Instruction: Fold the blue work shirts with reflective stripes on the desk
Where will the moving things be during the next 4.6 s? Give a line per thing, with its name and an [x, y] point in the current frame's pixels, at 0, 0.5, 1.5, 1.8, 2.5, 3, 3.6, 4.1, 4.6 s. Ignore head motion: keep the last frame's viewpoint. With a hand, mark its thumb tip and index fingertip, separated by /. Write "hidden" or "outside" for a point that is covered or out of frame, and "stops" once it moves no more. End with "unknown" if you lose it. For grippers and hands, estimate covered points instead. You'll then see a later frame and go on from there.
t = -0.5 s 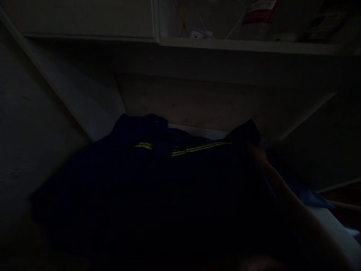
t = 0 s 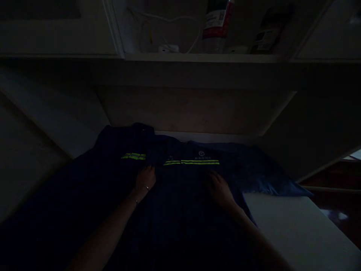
navy work shirt with thin reflective stripes: [186, 207] [180, 198] [186, 197] [185, 195] [182, 199] [179, 202] [178, 205] [180, 198] [180, 198]
left hand: [156, 172]/[156, 168] [128, 157]/[127, 154] [162, 165]/[160, 159] [162, 165]/[160, 160] [163, 165]/[161, 159] [130, 162]/[126, 158] [144, 162]/[138, 160] [149, 164]/[147, 158] [152, 161]/[144, 157]
right hand: [210, 181]/[208, 173] [209, 153]/[205, 155] [186, 143]/[186, 144] [190, 133]/[189, 129] [191, 162]/[190, 158] [197, 174]/[196, 167] [197, 174]/[195, 168] [220, 159]/[221, 155] [219, 155]/[219, 149]

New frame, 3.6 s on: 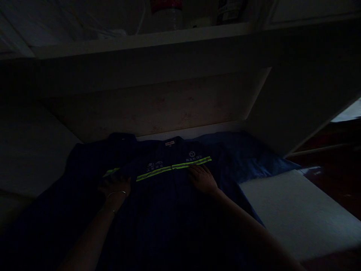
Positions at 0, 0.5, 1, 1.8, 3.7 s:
navy work shirt with thin reflective stripes: [178, 211] [179, 202] [178, 203] [178, 206] [185, 202]
left hand: [129, 178]/[122, 176] [137, 178]/[134, 171] [138, 174]/[129, 171] [126, 178]/[127, 175] [150, 178]/[147, 170]
right hand: [189, 176]/[186, 169] [209, 153]/[210, 148] [208, 149]/[208, 143] [213, 151]/[211, 150] [228, 150]/[230, 150]

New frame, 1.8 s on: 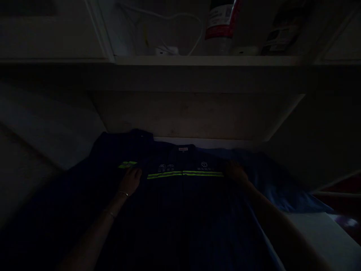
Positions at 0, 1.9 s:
left hand: [139, 173]/[140, 170] [161, 178]/[158, 170]
right hand: [227, 167]/[224, 165] [244, 169]/[246, 169]

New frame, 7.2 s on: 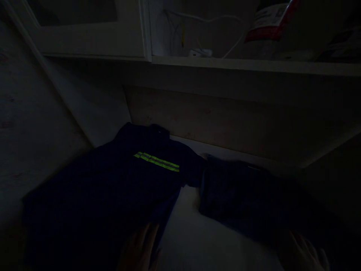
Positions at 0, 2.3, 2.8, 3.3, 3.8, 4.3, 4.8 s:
navy work shirt with wide reflective stripes: [118, 199] [120, 182] [128, 189] [198, 227] [184, 221] [181, 215] [187, 200]
right hand: [276, 241]/[269, 226] [173, 163]/[173, 170] [198, 140]/[193, 146] [258, 184]/[262, 184] [252, 196]/[250, 191] [258, 200]/[255, 200] [240, 167]/[239, 161]

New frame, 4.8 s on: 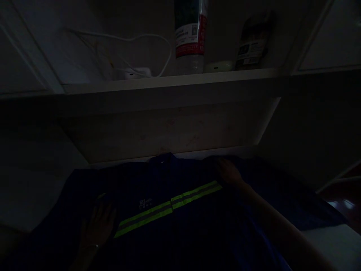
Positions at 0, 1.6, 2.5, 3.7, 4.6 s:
navy work shirt with wide reflective stripes: [183, 230] outside [183, 270] [191, 243] [179, 243]
left hand: [105, 226]/[114, 211] outside outside [140, 214]/[140, 202] [141, 212]/[138, 201]
right hand: [218, 166]/[215, 161] [192, 237]/[186, 224] unknown

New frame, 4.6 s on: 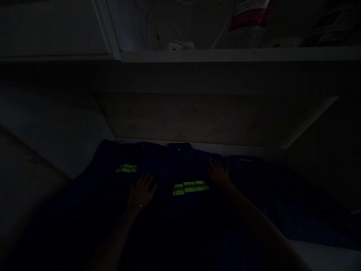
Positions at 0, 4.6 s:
navy work shirt with wide reflective stripes: [186, 218] [262, 195]
left hand: [155, 185]/[153, 176] [216, 233]/[213, 216]
right hand: [208, 167]/[208, 160] [286, 201]/[281, 192]

